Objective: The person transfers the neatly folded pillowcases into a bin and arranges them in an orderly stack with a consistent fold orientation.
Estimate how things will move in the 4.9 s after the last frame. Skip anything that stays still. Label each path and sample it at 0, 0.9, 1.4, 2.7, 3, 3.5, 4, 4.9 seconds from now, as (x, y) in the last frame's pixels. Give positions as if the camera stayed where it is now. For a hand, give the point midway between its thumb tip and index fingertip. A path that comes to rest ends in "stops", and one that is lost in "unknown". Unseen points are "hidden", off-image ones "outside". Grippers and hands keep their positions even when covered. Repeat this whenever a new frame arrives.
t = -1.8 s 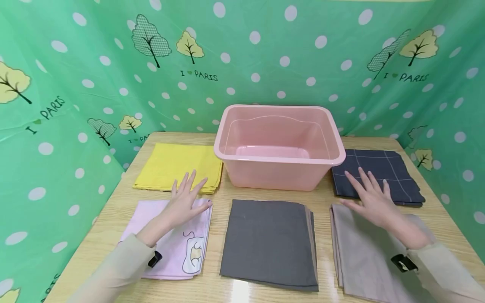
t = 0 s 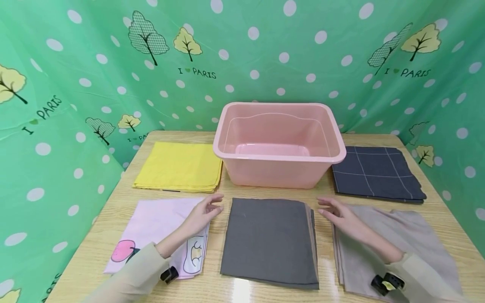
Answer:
dark gray folded pillowcase: (270, 242) (270, 242) (270, 242) (271, 238) (273, 234) (275, 229) (275, 223) (279, 207)
left hand: (219, 203) (222, 213) (227, 218) (231, 217) (231, 214) (230, 208) (227, 203) (226, 188)
right hand: (318, 205) (314, 214) (311, 218) (305, 216) (306, 212) (312, 206) (314, 200) (323, 184)

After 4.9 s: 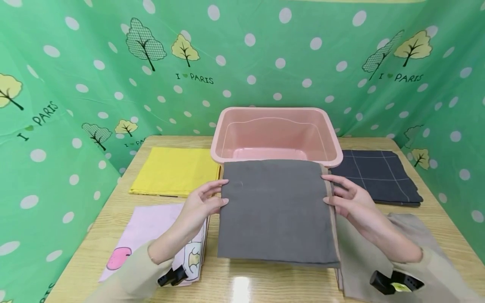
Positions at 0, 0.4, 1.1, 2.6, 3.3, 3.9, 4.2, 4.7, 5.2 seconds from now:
dark gray folded pillowcase: (277, 210) (278, 198) (279, 177) (282, 142) (281, 134) (278, 129) (278, 129) (277, 130) (277, 133)
left hand: (224, 192) (224, 181) (228, 159) (234, 126) (235, 118) (235, 113) (235, 112) (236, 115) (236, 120)
right hand: (321, 187) (322, 174) (323, 151) (321, 121) (316, 114) (313, 112) (311, 110) (310, 112) (309, 116)

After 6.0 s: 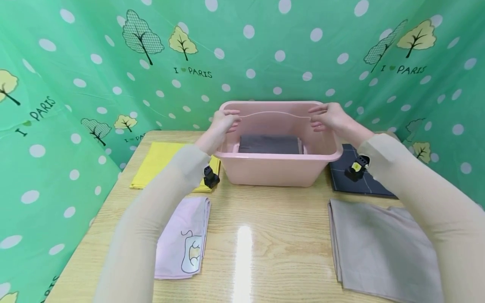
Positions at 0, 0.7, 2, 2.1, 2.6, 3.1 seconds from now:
left hand: (237, 114) (248, 117) (277, 145) (281, 148) (298, 166) (311, 183)
right hand: (309, 114) (307, 125) (348, 156) (351, 159) (376, 169) (398, 182)

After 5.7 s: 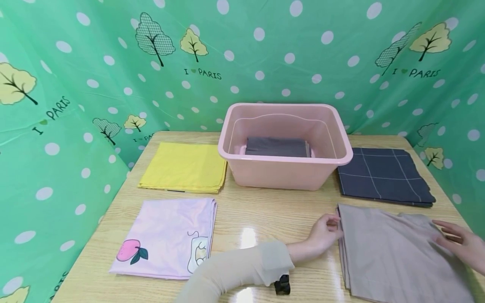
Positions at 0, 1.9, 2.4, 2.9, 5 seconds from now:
light taupe folded pillowcase: (402, 255) (402, 255) (401, 254) (397, 253) (344, 235)
left hand: (342, 228) (347, 236) (347, 238) (342, 234) (296, 216)

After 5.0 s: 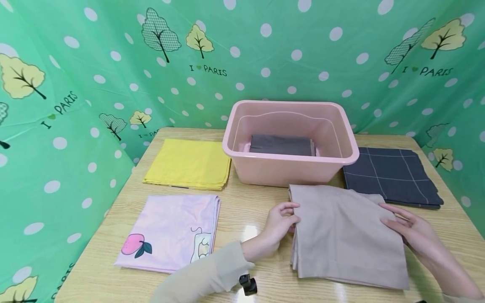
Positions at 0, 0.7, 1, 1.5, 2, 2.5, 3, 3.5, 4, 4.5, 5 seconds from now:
light taupe folded pillowcase: (348, 236) (329, 232) (322, 229) (311, 228) (304, 226) (301, 221) (301, 214) (300, 208) (300, 195) (297, 177) (296, 163)
left hand: (300, 215) (281, 211) (274, 211) (263, 210) (255, 209) (251, 205) (248, 199) (246, 191) (242, 178) (241, 158) (241, 143)
right hand: (379, 210) (363, 208) (355, 206) (344, 205) (340, 203) (342, 201) (343, 195) (344, 188) (344, 174) (341, 153) (341, 137)

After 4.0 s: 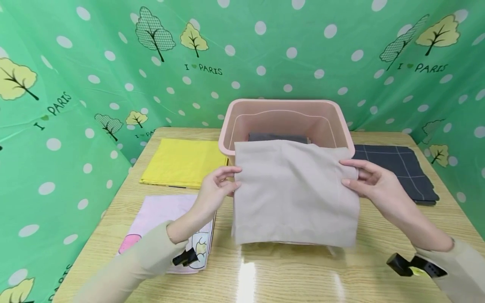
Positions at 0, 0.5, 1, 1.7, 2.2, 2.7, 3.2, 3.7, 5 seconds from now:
light taupe folded pillowcase: (296, 194) (293, 175) (291, 161) (293, 145) (292, 135) (291, 127) (289, 122) (289, 121) (287, 126)
left hand: (238, 178) (237, 158) (237, 142) (240, 124) (243, 114) (241, 106) (240, 103) (241, 104) (243, 112)
right hand: (340, 172) (336, 151) (336, 135) (334, 119) (332, 109) (327, 99) (323, 95) (321, 96) (318, 105)

